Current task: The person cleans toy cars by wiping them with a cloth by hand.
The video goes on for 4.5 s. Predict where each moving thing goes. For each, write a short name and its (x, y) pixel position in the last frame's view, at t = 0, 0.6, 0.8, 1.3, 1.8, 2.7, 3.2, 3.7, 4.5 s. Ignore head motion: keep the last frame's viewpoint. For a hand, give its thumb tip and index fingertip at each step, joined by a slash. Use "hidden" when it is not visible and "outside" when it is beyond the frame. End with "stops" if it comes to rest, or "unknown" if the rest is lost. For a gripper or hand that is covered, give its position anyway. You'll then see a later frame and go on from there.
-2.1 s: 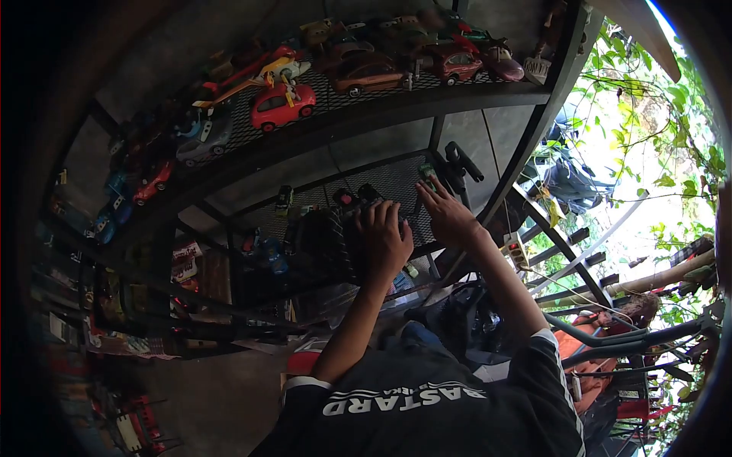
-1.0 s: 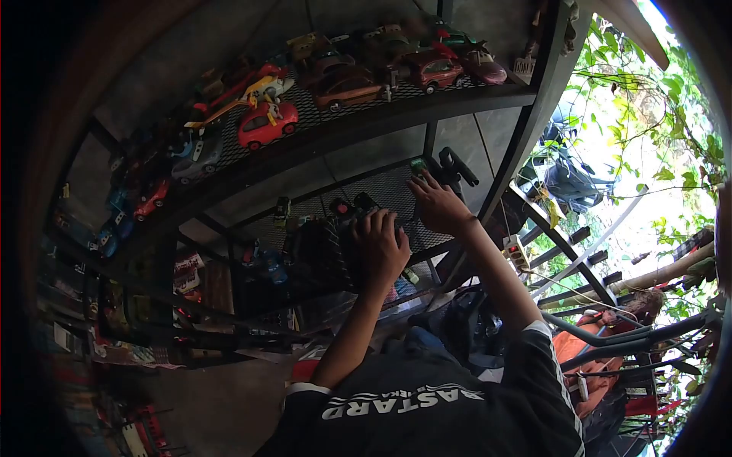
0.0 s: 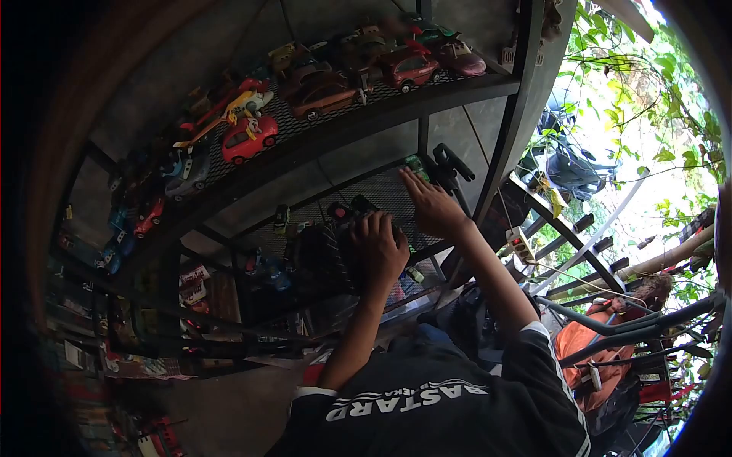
right hand: (421, 211)/(405, 170) (418, 213)/(409, 174) (418, 185)/(414, 148) (418, 176)/(416, 165) (421, 183)/(415, 167) (416, 183)/(413, 165) (420, 225)/(414, 183) (418, 235)/(417, 200) (422, 244)/(418, 208)

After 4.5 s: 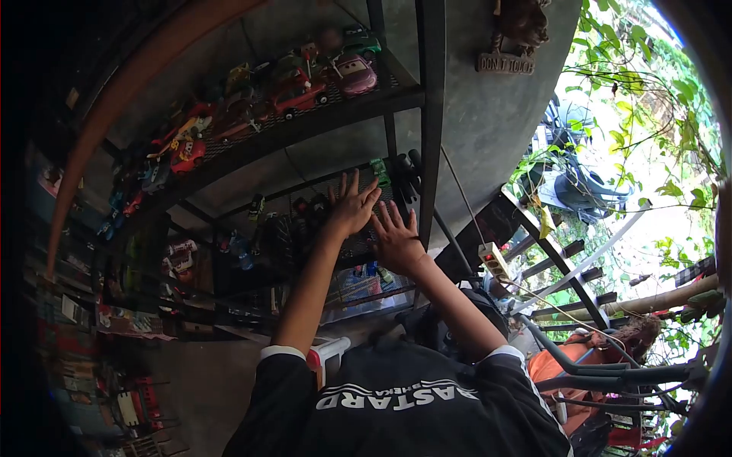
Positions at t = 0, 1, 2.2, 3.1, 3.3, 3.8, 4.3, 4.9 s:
dark plaid cloth: (281, 239) (281, 239) (275, 250) (273, 240) (279, 245) (286, 239) (302, 241) (303, 246)
right hand: (373, 246)/(375, 212) (373, 256)/(376, 219) (349, 260)/(357, 221) (345, 248)/(346, 212) (342, 246)/(344, 219) (348, 247)/(351, 226) (349, 248)/(353, 229) (354, 253)/(355, 230)

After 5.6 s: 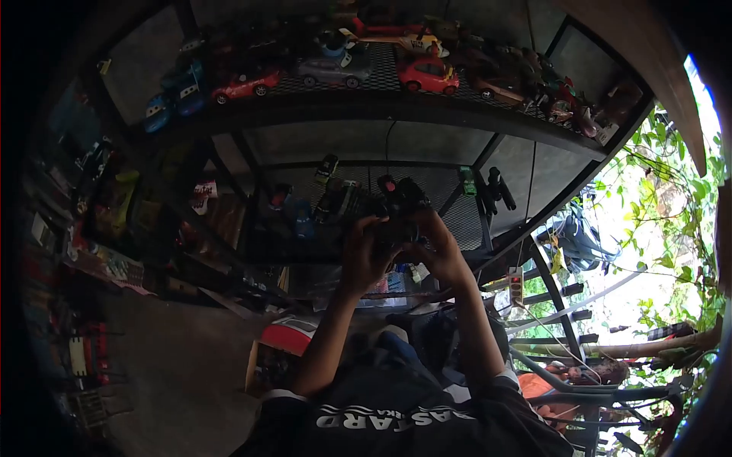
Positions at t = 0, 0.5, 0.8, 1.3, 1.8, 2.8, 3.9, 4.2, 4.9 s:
dark plaid cloth: (385, 242) (391, 244) (391, 243) (397, 244) (404, 246) (405, 223) (385, 246) (410, 264) (408, 300)
small light blue toy car: (397, 232) (396, 232) (396, 232) (397, 230) (397, 232) (378, 227) (350, 208) (335, 214) (364, 285)
right hand: (407, 247)/(410, 220) (411, 242)/(413, 220) (413, 243)/(413, 220) (417, 242)/(419, 220) (417, 244)/(418, 222) (417, 224)/(431, 194) (413, 232)/(415, 218) (455, 256)/(465, 238) (444, 306)/(439, 286)

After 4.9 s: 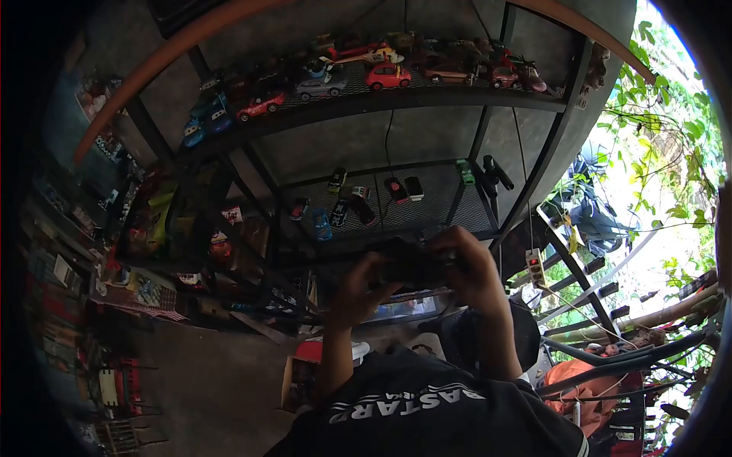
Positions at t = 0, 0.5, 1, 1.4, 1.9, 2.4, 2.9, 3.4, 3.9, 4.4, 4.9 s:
dark plaid cloth: (414, 265) (397, 286) (396, 288) (401, 281) (409, 287) (411, 286) (417, 290) (420, 290) (418, 301) (416, 293) (441, 288)
small light blue toy car: (382, 275) (388, 269) (388, 256) (387, 249) (404, 263) (407, 259) (412, 275) (415, 273) (415, 275) (404, 274) (434, 268)
left hand: (399, 288)/(392, 259) (395, 280)/(385, 256) (385, 267)/(376, 247) (391, 259)/(386, 240) (396, 261)/(398, 259) (399, 266)/(402, 253) (405, 285)/(405, 275) (410, 288)/(411, 278) (412, 283)/(413, 276) (400, 283)/(401, 276) (432, 275)/(430, 267)
right hand: (449, 268)/(438, 246) (413, 276)/(399, 245) (404, 273)/(390, 251) (401, 266)/(389, 240) (408, 271)/(403, 250) (412, 264)/(410, 248) (416, 280)/(414, 266) (422, 278)/(422, 265) (423, 266)/(420, 257) (416, 272)/(415, 263) (440, 258)/(436, 248)

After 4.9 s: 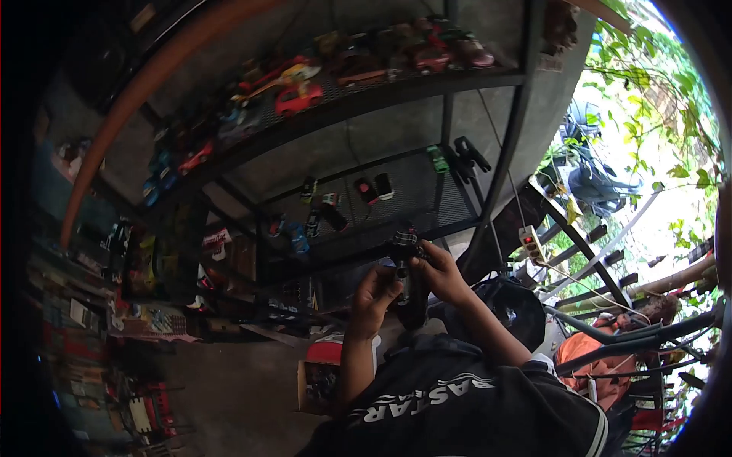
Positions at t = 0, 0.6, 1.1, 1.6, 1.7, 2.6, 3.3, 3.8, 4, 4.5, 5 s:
dark plaid cloth: (413, 291) (459, 267) (491, 279) (497, 275) (495, 272) (441, 294) (369, 346) (370, 336) (390, 325) (432, 310) (468, 290)
small light blue toy car: (401, 274) (442, 267) (466, 268) (480, 260) (474, 264) (419, 288) (360, 312) (366, 306) (372, 301) (426, 278) (451, 262)
left hand: (399, 282)/(398, 272) (448, 280)/(432, 256) (476, 290)/(464, 265) (485, 281)/(473, 259) (480, 279)/(467, 258) (425, 301)/(411, 282) (364, 329)/(358, 310) (365, 326)/(358, 303) (377, 317)/(371, 294) (434, 295)/(422, 265) (457, 276)/(443, 249)
right hand: (408, 262)/(405, 251) (468, 273)/(460, 238) (483, 269)/(480, 249) (491, 264)/(491, 248) (488, 267)/(483, 246) (437, 298)/(422, 275) (372, 322)/(353, 301) (382, 317)/(361, 294) (394, 314)/(374, 291) (446, 292)/(436, 265) (471, 279)/(463, 252)

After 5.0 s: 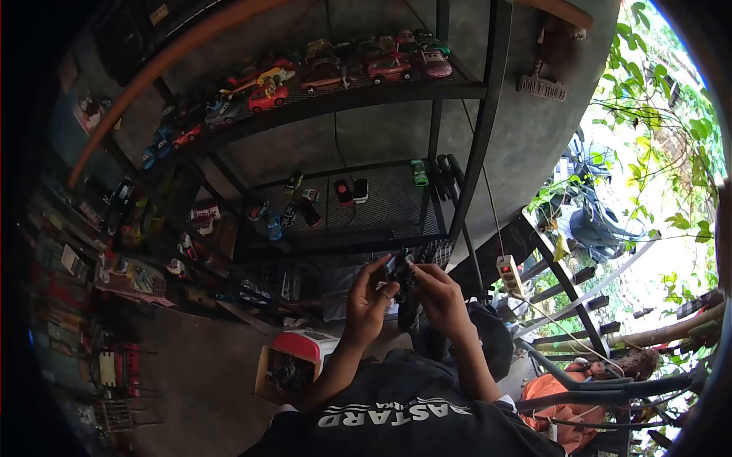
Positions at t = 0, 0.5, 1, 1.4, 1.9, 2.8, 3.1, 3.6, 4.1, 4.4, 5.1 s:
dark plaid cloth: (409, 300) (433, 297) (398, 308) (337, 327) (306, 330) (287, 343) (293, 338) (348, 336) (378, 323) (374, 326) (334, 335)
small light blue toy car: (396, 270) (418, 280) (381, 289) (330, 295) (300, 302) (276, 308) (284, 306) (352, 305) (361, 285) (373, 289) (319, 293)
left hand: (398, 284)/(391, 255) (422, 292)/(414, 271) (385, 304)/(378, 283) (330, 312)/(326, 286) (294, 316)/(289, 288) (278, 322)/(275, 291) (282, 314)/(278, 292) (357, 321)/(354, 293) (367, 295)/(362, 268) (375, 305)/(372, 277) (316, 305)/(317, 280)
right hand: (416, 291)/(410, 262) (431, 293)/(425, 267) (397, 304)/(387, 279) (348, 307)/(337, 281) (318, 319)/(315, 298) (295, 337)/(286, 314) (307, 332)/(300, 308) (362, 316)/(361, 291) (400, 304)/(405, 285) (391, 301)/(396, 282) (351, 323)/(355, 301)

